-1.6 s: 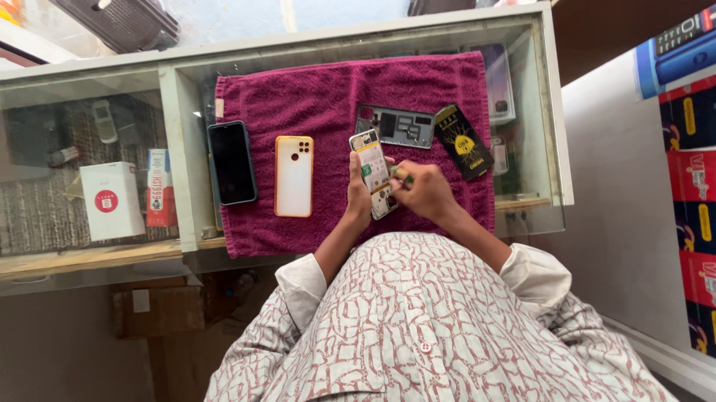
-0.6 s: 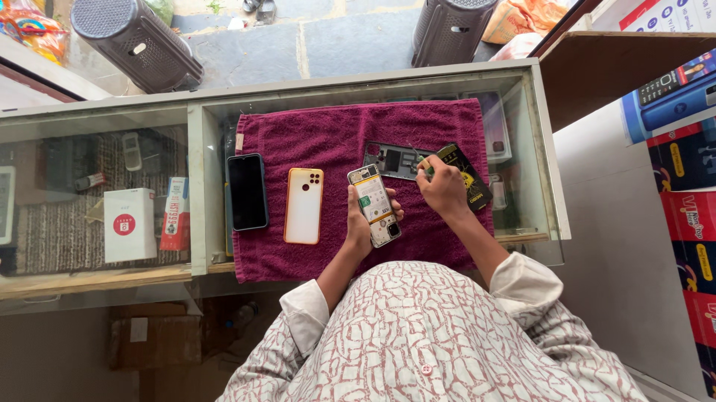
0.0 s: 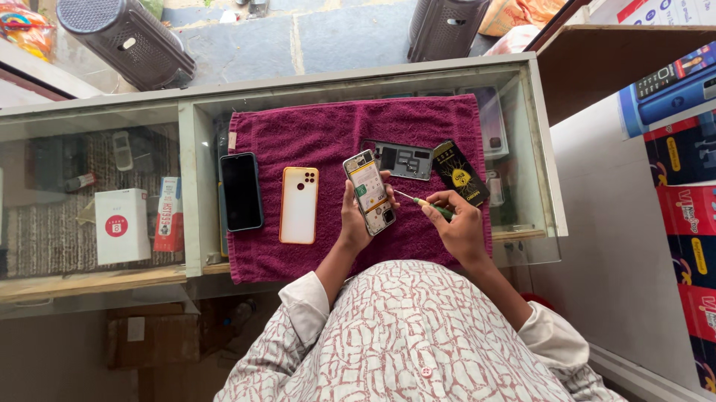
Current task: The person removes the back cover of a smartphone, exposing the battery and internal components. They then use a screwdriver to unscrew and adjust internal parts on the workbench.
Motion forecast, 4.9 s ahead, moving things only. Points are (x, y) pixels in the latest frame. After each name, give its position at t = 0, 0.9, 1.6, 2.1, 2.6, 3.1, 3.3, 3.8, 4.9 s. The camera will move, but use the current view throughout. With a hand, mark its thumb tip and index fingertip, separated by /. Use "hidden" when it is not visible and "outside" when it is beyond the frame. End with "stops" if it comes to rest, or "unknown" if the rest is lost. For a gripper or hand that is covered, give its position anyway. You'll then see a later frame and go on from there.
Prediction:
green and yellow screwdriver: (425, 205) (418, 210) (416, 210) (416, 208) (413, 206) (413, 205) (414, 205) (411, 197) (403, 216)
right hand: (425, 207)/(429, 202) (416, 211)/(421, 203) (412, 211)/(418, 205) (414, 209)/(418, 203) (407, 211)/(416, 199) (407, 207)/(417, 198) (410, 208)/(416, 200) (412, 205)/(413, 197) (395, 219)/(408, 216)

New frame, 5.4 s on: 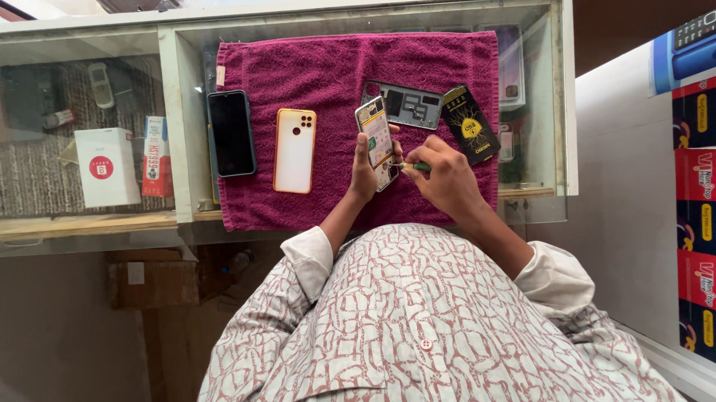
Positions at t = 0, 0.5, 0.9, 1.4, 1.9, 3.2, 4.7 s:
green and yellow screwdriver: (411, 165) (412, 165) (413, 166) (415, 165) (414, 164) (415, 165) (384, 164)
right hand: (404, 168)/(414, 163) (404, 171)/(412, 150) (407, 166)/(415, 151) (406, 166)/(417, 151) (404, 166)/(414, 145) (407, 171)/(415, 159) (382, 167)/(390, 165)

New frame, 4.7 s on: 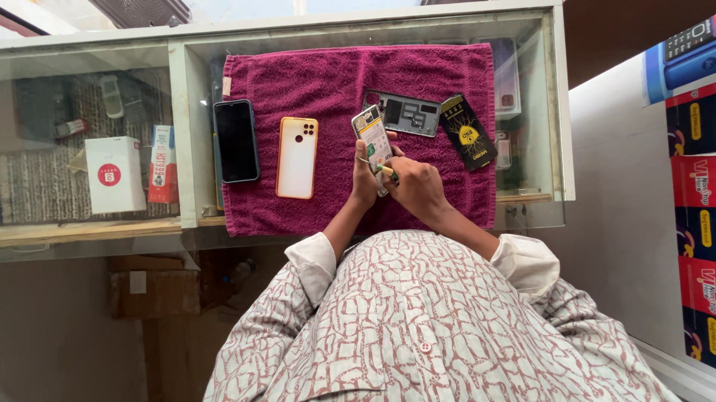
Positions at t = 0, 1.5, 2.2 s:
green and yellow screwdriver: (385, 170) (437, 104) (430, 172)
right hand: (384, 173)/(391, 171) (430, 107)/(432, 113) (428, 173)/(434, 167)

